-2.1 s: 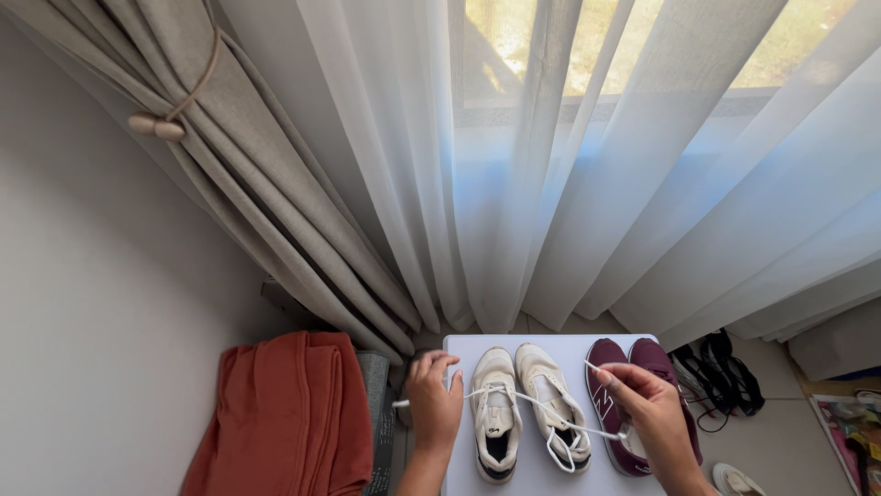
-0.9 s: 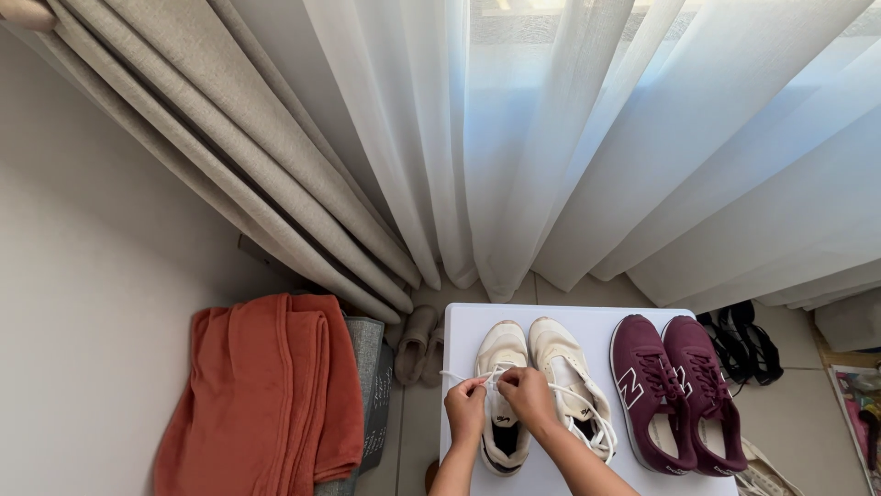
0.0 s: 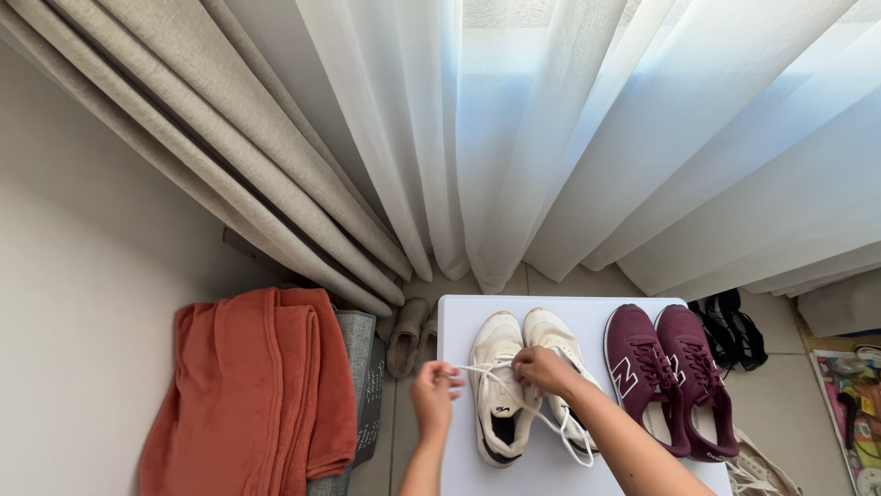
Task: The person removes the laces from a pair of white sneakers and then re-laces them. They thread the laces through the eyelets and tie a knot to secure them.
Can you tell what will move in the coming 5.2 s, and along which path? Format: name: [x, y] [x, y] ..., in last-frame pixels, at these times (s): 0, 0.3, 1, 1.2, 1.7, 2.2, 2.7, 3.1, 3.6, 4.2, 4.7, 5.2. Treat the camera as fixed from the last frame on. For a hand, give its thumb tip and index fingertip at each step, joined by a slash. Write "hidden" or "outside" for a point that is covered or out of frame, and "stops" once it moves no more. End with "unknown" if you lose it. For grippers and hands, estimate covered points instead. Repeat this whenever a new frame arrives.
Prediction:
white sneaker: [501, 389] [505, 389] [497, 387] [497, 387] [496, 385] [495, 383] [494, 385] [493, 383] [496, 385] [498, 383] [500, 382] [497, 369]
white shoelace: [486, 369] [461, 368] [496, 371] [499, 373] [485, 371] [492, 362] [491, 370] [487, 366] [490, 365] [487, 374] [490, 361] [483, 358]
white sneaker: [562, 380] [562, 380] [562, 380] [562, 380] [562, 380] [562, 380] [562, 380] [562, 380] [562, 380] [562, 380] [562, 380] [578, 357]
left hand: [447, 364]/[452, 369] [322, 361]/[325, 359] [481, 373]/[476, 375] [479, 379]/[476, 379] [439, 373]/[443, 377] [481, 369]/[476, 370] [485, 380]/[480, 381] [458, 364]/[454, 372] [472, 340]/[476, 356] [427, 304]/[452, 326] [506, 352]/[517, 360] [509, 369]/[508, 368]
right hand: [522, 367]/[514, 368] [523, 370]/[519, 372] [541, 368]/[532, 348] [533, 367]/[524, 354] [528, 379]/[525, 353] [514, 361]/[519, 363] [517, 369]/[514, 359] [516, 371]/[512, 360] [519, 373]/[516, 359] [518, 375]/[520, 361] [519, 371]/[519, 358] [543, 348]/[534, 338]

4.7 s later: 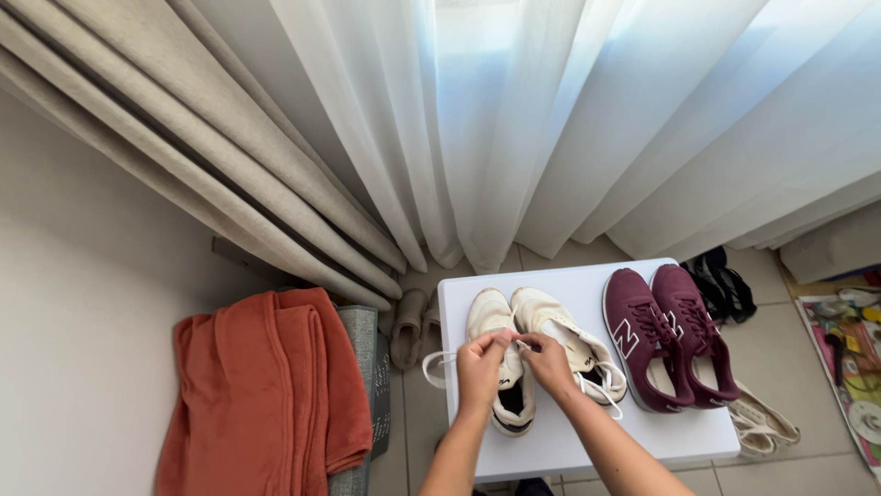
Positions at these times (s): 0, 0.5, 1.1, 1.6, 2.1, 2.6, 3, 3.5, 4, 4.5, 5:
white shoelace: [493, 340] [485, 339] [483, 341] [488, 340] [488, 340] [490, 340] [492, 334] [509, 342] [560, 331] [510, 336] [509, 333]
white sneaker: [570, 344] [578, 328] [572, 331] stops
left hand: [508, 330]/[519, 337] [511, 347]/[510, 347] [510, 349]/[510, 348] [514, 346]/[512, 345] [510, 351]/[510, 351] [516, 349]/[515, 355] [518, 348]/[516, 344] [488, 352]/[489, 343] [484, 352]/[488, 343] [488, 334]/[488, 335] [488, 337]/[482, 341]
right hand: [522, 350]/[520, 338] [543, 325]/[533, 317] [523, 351]/[515, 338] [527, 354]/[517, 338] [527, 356]/[518, 337] [525, 355]/[517, 337] [524, 341]/[520, 341] [542, 334]/[538, 338] [780, 290]/[769, 291] [540, 328]/[546, 329] [551, 330]/[552, 327]

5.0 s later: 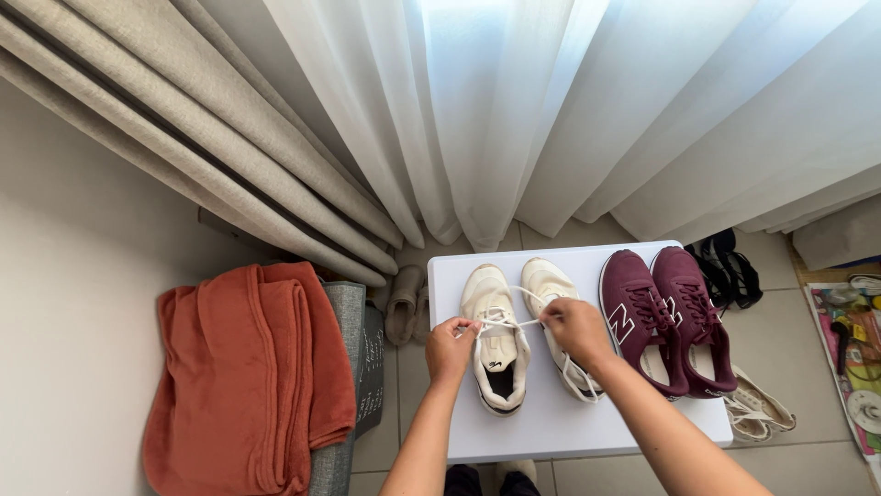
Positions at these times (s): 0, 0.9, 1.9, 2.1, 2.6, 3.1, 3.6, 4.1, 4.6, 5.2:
left hand: [480, 324]/[474, 327] [501, 324]/[502, 318] [505, 321]/[505, 321] [491, 311]/[491, 312] [490, 324]/[478, 326] [481, 318]/[473, 312] [478, 326]/[487, 319] [480, 327]/[474, 325] [481, 345]/[472, 343] [499, 330]/[494, 325]
right hand: [543, 318]/[545, 315] [519, 332]/[513, 318] [519, 321]/[520, 330] [521, 315]/[520, 323] [512, 321]/[516, 321] [510, 324]/[506, 304] [518, 324]/[505, 311] [514, 340]/[509, 311] [516, 340]/[513, 332] [525, 323]/[519, 305]

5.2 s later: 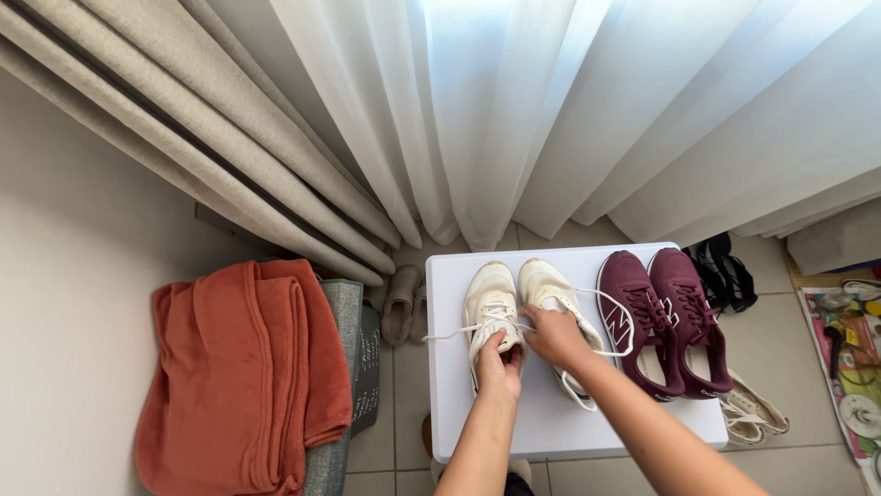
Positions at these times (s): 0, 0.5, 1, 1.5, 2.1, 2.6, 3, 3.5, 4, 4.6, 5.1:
white sneaker: [494, 331] [496, 330] [495, 331] [497, 333] [495, 333] [494, 333] [504, 343] [512, 351] [503, 348] [503, 348] [500, 338]
white shoelace: [501, 318] [526, 318] [517, 321] [504, 318] [494, 318] [485, 323] [483, 332] [483, 324] [472, 320] [492, 320] [499, 313]
left hand: [501, 332]/[496, 326] [508, 337]/[496, 327] [505, 341]/[496, 331] [506, 341]/[499, 331] [508, 344]/[500, 332] [510, 351]/[501, 334] [518, 351]/[508, 359] [507, 343]/[503, 333] [475, 314]/[479, 310] [454, 309]/[475, 318] [495, 350]/[484, 336]
right hand: [528, 325]/[523, 307] [625, 228]/[611, 214] [561, 274]/[550, 273] [523, 332]/[525, 325] [507, 334]/[504, 328] [496, 330]/[495, 328] [428, 277]/[429, 275] [395, 256]/[394, 258] [474, 322]/[468, 311] [468, 266]/[460, 261] [523, 197]/[518, 195]

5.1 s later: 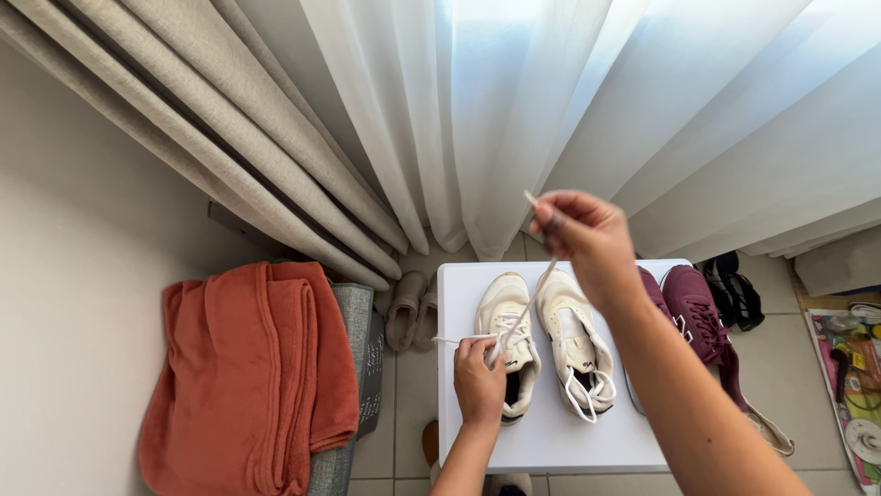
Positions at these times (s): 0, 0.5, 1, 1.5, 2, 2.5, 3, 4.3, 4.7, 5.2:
white shoelace: [515, 322] [521, 337] [495, 335] [496, 333] [496, 332] [491, 334] [453, 338] [502, 334] [505, 334] [503, 323]
left hand: [503, 357]/[493, 343] [493, 348]/[489, 343] [489, 350]/[489, 346] [494, 350]/[491, 342] [491, 347]/[493, 342] [484, 342]/[488, 344] [358, 333]/[363, 337] [485, 328]/[483, 322] [496, 322]/[498, 329] [517, 276]/[523, 301]
right hand: [544, 208]/[538, 205] [616, 251]/[614, 248] [504, 351]/[503, 349] [504, 341]/[505, 339] [503, 347]/[502, 343] [505, 337]/[503, 327] [504, 355]/[503, 344] [526, 352]/[518, 330] [527, 354]/[518, 332] [493, 346]/[497, 326]

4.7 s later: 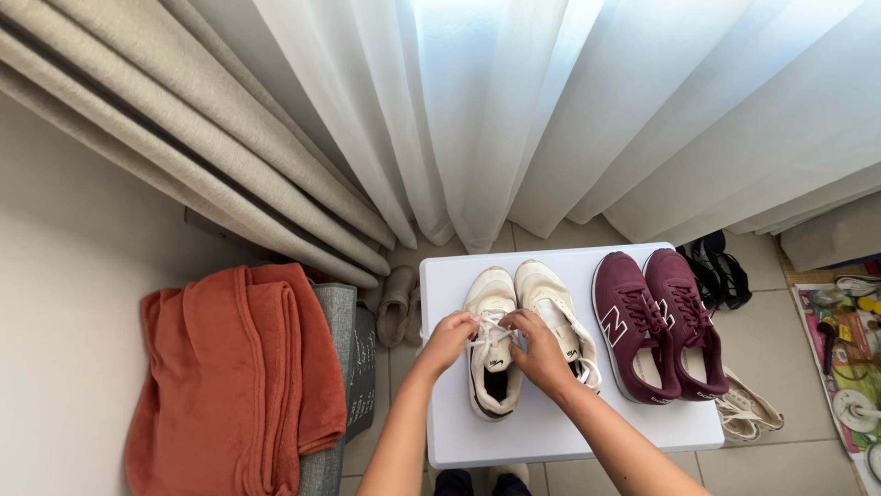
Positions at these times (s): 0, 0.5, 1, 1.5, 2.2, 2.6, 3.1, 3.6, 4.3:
white shoelace: [490, 329] [474, 318] [509, 285] [481, 320] [494, 332] [475, 330] stops
left hand: [480, 317]/[484, 324] [486, 271]/[495, 295] [492, 311]/[502, 328] [487, 235]/[497, 270] [500, 304]/[500, 298] [488, 347]/[484, 345] [484, 351]/[479, 355] stops
right hand: [511, 349]/[502, 327] [478, 342]/[482, 321] [522, 232]/[512, 242] [591, 225]/[564, 225] [507, 347]/[500, 340] [506, 347]/[492, 344] stops

